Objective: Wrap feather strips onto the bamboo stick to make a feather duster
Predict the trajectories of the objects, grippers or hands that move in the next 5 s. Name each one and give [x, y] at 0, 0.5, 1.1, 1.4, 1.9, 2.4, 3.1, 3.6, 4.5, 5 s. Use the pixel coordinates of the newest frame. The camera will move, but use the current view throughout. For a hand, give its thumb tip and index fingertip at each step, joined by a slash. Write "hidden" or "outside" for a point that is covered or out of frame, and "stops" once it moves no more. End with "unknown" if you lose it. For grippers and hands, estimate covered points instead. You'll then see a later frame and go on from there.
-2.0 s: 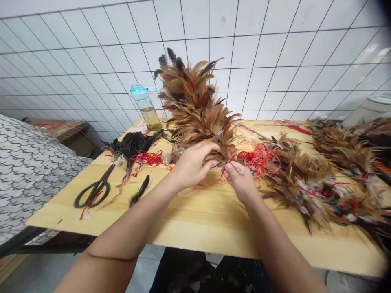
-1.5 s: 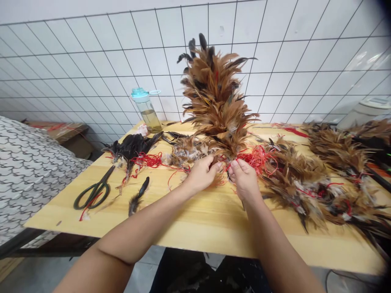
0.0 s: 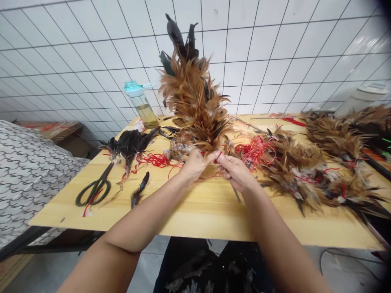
brown feather duster on bamboo stick: [197, 102] [196, 100] [198, 94] [195, 96] [168, 105] [182, 93] [213, 105] [216, 98] [216, 118] [233, 121]
left hand: [220, 151]/[219, 154] [220, 154]/[221, 156] [222, 154]/[222, 155] [228, 149]/[227, 148] [219, 145]/[215, 155] [219, 152]/[215, 156] [223, 153]/[216, 160] [218, 155]/[220, 157] [276, 184]/[289, 191] [299, 193]/[293, 191]
right hand: [217, 155]/[215, 162] [222, 158]/[217, 161] [220, 154]/[221, 162] [228, 152]/[223, 159] [218, 153]/[216, 156] [221, 160]/[214, 165] [218, 153]/[220, 159] [220, 151]/[223, 158] [225, 150]/[224, 154] [264, 147]/[258, 151]

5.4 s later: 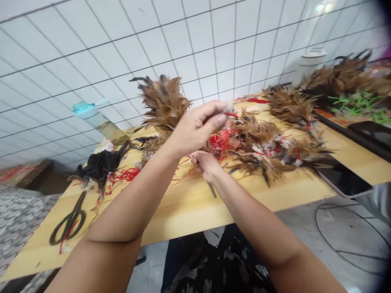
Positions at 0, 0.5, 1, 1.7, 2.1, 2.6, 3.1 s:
brown feather duster on bamboo stick: [166, 107] [159, 113] [150, 114] [133, 116] [140, 106] [165, 86] [157, 102]
small feather strip with red thread: [229, 112] [179, 153] [188, 155] [184, 154] hidden hidden hidden
left hand: [228, 120]/[229, 117] [176, 149]/[180, 151] [182, 151]/[186, 153] [176, 154]/[180, 154] [176, 147]/[180, 138] [192, 153]/[196, 149] [192, 150]/[196, 155]
right hand: [189, 149]/[189, 155] [183, 152]/[190, 155] [187, 151]/[192, 162] [182, 156]/[188, 163] [188, 152]/[194, 161] [190, 143]/[198, 151] [199, 147]/[197, 151]

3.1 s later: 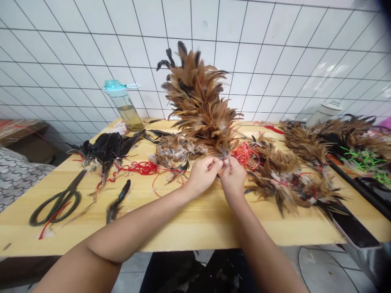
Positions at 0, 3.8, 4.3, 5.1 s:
brown feather duster on bamboo stick: [202, 107] [194, 105] [204, 97] [163, 105]
right hand: [226, 160]/[221, 163] [210, 169]/[211, 177] [215, 156]/[217, 168] [215, 157]/[213, 163]

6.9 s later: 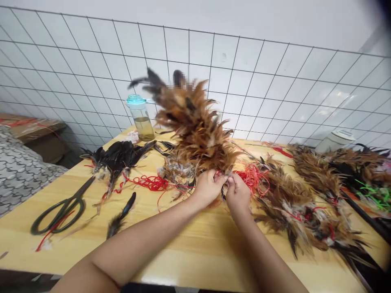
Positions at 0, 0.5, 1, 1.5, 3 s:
brown feather duster on bamboo stick: [195, 126] [201, 122] [212, 126] [228, 125] [212, 128]
left hand: [225, 177]/[221, 181] [224, 174]/[217, 184] [227, 182]/[220, 192] [228, 178]/[220, 183] [223, 177]/[219, 181]
right hand: [228, 178]/[225, 183] [222, 180]/[217, 183] [227, 184]/[220, 191] [228, 180]/[228, 189] [214, 183]/[211, 183]

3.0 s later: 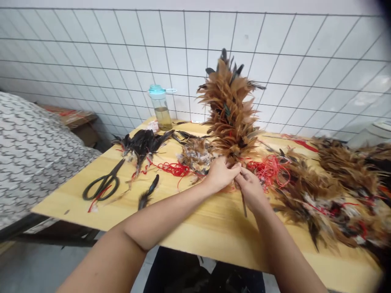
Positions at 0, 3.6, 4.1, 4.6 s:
long red string: [174, 169] [174, 169] [228, 235] [199, 212]
left hand: [242, 165]/[237, 169] [107, 139]/[111, 125] outside [214, 143]/[212, 150]

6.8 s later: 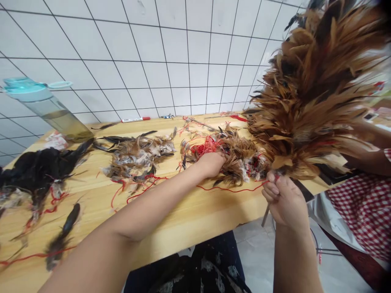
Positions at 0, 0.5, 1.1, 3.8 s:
brown feather duster on bamboo stick: [312, 102] [232, 99] [166, 111] [169, 115]
brown feather strip bundle: [233, 151] [182, 128] [167, 146] [174, 148]
left hand: [221, 165]/[223, 165] [190, 143]/[185, 150] [180, 152]/[182, 153] [178, 154]/[176, 156]
right hand: [274, 175]/[279, 187] [223, 146]/[223, 157] [177, 153]/[185, 161] [184, 153]/[185, 162]

